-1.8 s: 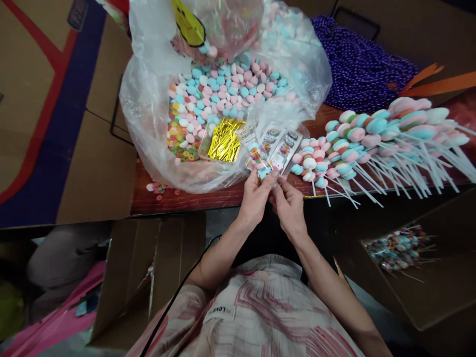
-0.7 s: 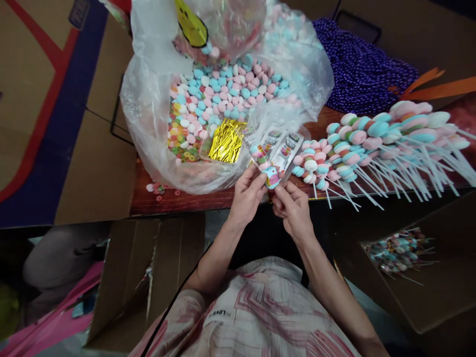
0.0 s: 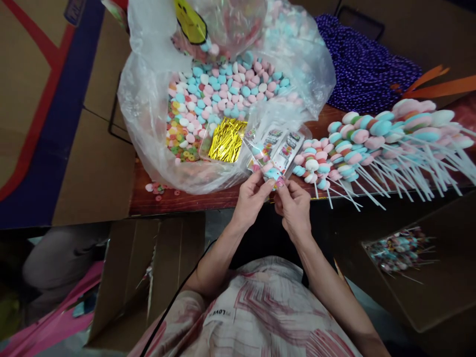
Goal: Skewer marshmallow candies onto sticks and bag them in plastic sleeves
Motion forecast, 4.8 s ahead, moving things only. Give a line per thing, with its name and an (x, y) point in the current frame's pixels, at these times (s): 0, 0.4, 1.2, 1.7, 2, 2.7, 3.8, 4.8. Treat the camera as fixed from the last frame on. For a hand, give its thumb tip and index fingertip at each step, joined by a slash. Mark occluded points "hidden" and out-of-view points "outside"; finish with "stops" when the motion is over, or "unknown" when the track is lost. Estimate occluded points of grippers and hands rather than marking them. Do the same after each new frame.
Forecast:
marshmallow candy skewer: (268, 168) (261, 167) (262, 165) (261, 164) (260, 166) (273, 174) (245, 156) (258, 158)
printed clear plastic sleeve: (262, 159) (256, 158) (255, 156) (255, 155) (254, 156) (266, 161) (232, 144) (248, 148)
marshmallow candy skewer: hidden hidden hidden hidden hidden hidden (324, 116) (317, 191)
left hand: (275, 180)/(278, 171) (269, 174)/(269, 168) (263, 169)/(266, 165) (273, 179)/(274, 171) (257, 168)/(261, 168) (279, 174)/(277, 175) (250, 152)/(249, 155) (257, 152)/(258, 154)
right hand: (276, 179)/(278, 190) (266, 182)/(275, 188) (268, 179)/(276, 184) (272, 175)/(277, 183) (267, 183)/(276, 185) (318, 206)/(307, 204) (320, 125)/(301, 111) (291, 176)/(281, 180)

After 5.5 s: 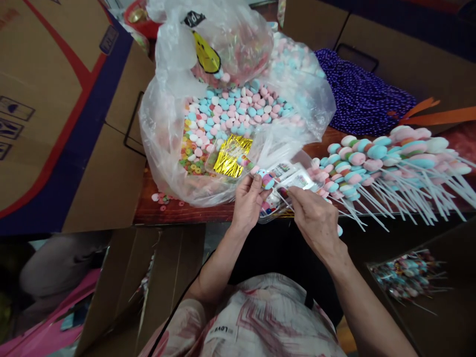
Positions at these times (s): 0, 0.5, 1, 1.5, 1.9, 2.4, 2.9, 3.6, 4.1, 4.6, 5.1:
marshmallow candy skewer: (262, 176) (260, 177) (262, 177) (263, 179) (261, 180) (266, 182) (264, 182) (269, 185) (265, 182) (266, 182) (261, 177)
printed clear plastic sleeve: (251, 166) (251, 166) (252, 167) (254, 167) (253, 169) (261, 170) (259, 169) (264, 172) (260, 170) (260, 170) (256, 164)
marshmallow candy skewer: (316, 211) (315, 212) (312, 212) (310, 214) (309, 216) (307, 215) (306, 215) (302, 215) (305, 215) (300, 212) (303, 218)
left hand: (262, 171)/(263, 172) (263, 172)/(264, 175) (266, 179)/(267, 177) (267, 184)/(269, 180) (265, 184)/(268, 179) (275, 189)/(275, 181) (269, 188)/(272, 181) (278, 192)/(278, 190) (269, 186)/(272, 181) (273, 187)/(274, 184) (266, 178)/(264, 178)
right hand: (294, 193)/(286, 197) (292, 195)/(283, 197) (289, 196)/(280, 200) (288, 197)/(280, 202) (284, 201)/(277, 207) (285, 197)/(279, 203) (286, 198)/(276, 202) (284, 196)/(277, 198) (283, 196)/(278, 203) (283, 192)/(278, 201) (283, 198)/(277, 205)

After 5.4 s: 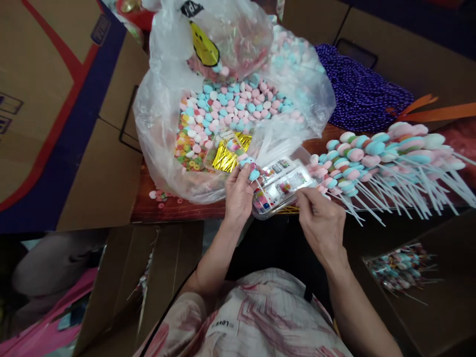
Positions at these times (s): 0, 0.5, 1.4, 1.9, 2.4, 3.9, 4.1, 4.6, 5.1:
marshmallow candy skewer: (246, 164) (259, 171) (267, 171) (262, 174) (264, 175) (274, 172) (270, 173) (270, 175) (273, 170)
printed clear plastic sleeve: (238, 153) (251, 160) (261, 162) (257, 164) (256, 165) (269, 161) (262, 165) (261, 169) (266, 160)
marshmallow candy skewer: (320, 216) (332, 175) (330, 183) stops
left hand: (253, 163)/(250, 166) (266, 171)/(266, 174) (266, 164)/(271, 169) (271, 169)/(269, 173) (276, 175)/(273, 177) (279, 182)/(274, 185) (276, 187)/(273, 194) (277, 188)/(274, 194) (277, 189)/(275, 190)
right hand: (300, 193)/(294, 197) (331, 155)/(327, 150) (281, 198)/(273, 194) (277, 203)/(268, 190) (277, 196)/(273, 187) (285, 189)/(281, 187) (286, 188)/(282, 189) (286, 190)/(280, 192) (283, 189)/(278, 188)

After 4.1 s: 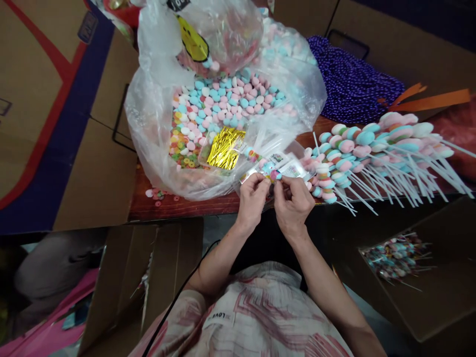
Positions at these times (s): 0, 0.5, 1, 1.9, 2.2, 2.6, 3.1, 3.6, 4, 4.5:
marshmallow candy skewer: (264, 166) (264, 167) (266, 163) (266, 164) (265, 166) (261, 167) (262, 165) (258, 167) (254, 166) (255, 164)
left hand: (270, 179)/(267, 186) (271, 181)/(268, 187) (271, 181)/(269, 182) (265, 179)/(268, 180) (265, 181)/(265, 182) (265, 183)/(264, 185) (267, 182)/(265, 185) (266, 183)/(264, 186) (259, 163)/(261, 169) (260, 159)/(268, 168)
right hand: (280, 180)/(276, 181) (280, 182)/(273, 185) (277, 181)/(272, 180) (275, 181)/(271, 179) (276, 181)/(269, 182) (273, 182)/(266, 185) (269, 179)/(270, 178) (272, 176)/(272, 179) (267, 180)/(267, 172) (268, 185)/(261, 181)

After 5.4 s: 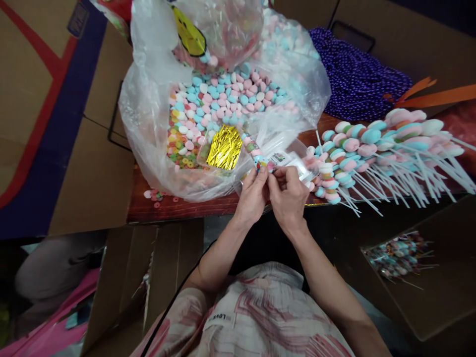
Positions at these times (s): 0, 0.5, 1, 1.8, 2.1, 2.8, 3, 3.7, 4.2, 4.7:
marshmallow candy skewer: (257, 158) (261, 155) (260, 156) (257, 159) (253, 164) (252, 162) (252, 159) (252, 159) (258, 159) (247, 168)
printed clear plastic sleeve: (253, 149) (258, 146) (257, 147) (251, 150) (247, 156) (248, 151) (248, 148) (249, 149) (255, 149) (239, 159)
left hand: (266, 161)/(270, 166) (265, 168)/(258, 162) (255, 170)/(263, 166) (261, 178)/(256, 181) (258, 180)/(254, 185) (251, 175)/(260, 170) (257, 180)/(265, 175) (252, 176)/(249, 173) (257, 181)/(259, 184) (256, 191)/(260, 193)
right hand: (272, 173)/(272, 179) (272, 187)/(268, 192) (270, 188)/(266, 194) (267, 182)/(261, 185) (264, 181)/(258, 186) (264, 183)/(259, 189) (264, 183)/(258, 188) (262, 182)/(259, 188) (264, 186)/(262, 196) (264, 186)/(262, 197)

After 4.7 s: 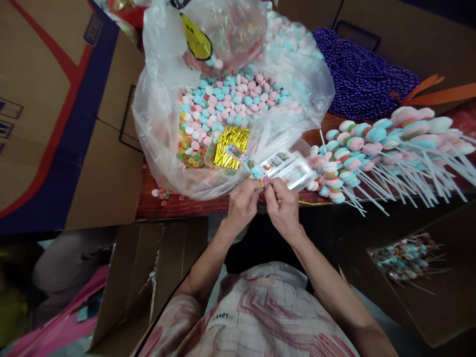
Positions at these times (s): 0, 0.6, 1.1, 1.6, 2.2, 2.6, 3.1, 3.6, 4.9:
marshmallow candy skewer: (251, 168) (258, 162) (252, 165) (249, 158) (253, 162) (242, 166) (216, 170) (240, 171) (270, 163)
printed clear plastic sleeve: (244, 160) (255, 152) (247, 159) (244, 148) (249, 152) (235, 157) (212, 161) (239, 164) (274, 155)
clear tray of printed sleeves: (287, 171) (287, 171) (287, 171) (287, 171) (287, 171) (287, 171) (287, 171) (279, 172) (286, 159)
left hand: (260, 190)/(264, 192) (259, 185)/(259, 181) (261, 192)/(268, 191) (258, 172)/(259, 172) (268, 180)/(268, 186) (259, 182)/(260, 186) (233, 193)/(231, 201) (247, 187)/(244, 193) (268, 173)/(261, 174)
right hand: (268, 186)/(266, 196) (266, 193)/(267, 205) (267, 190)/(266, 202) (264, 191)/(261, 198) (265, 193)/(265, 204) (260, 183)/(262, 200) (246, 214)/(245, 227) (282, 197)/(281, 187) (304, 193)/(301, 197)

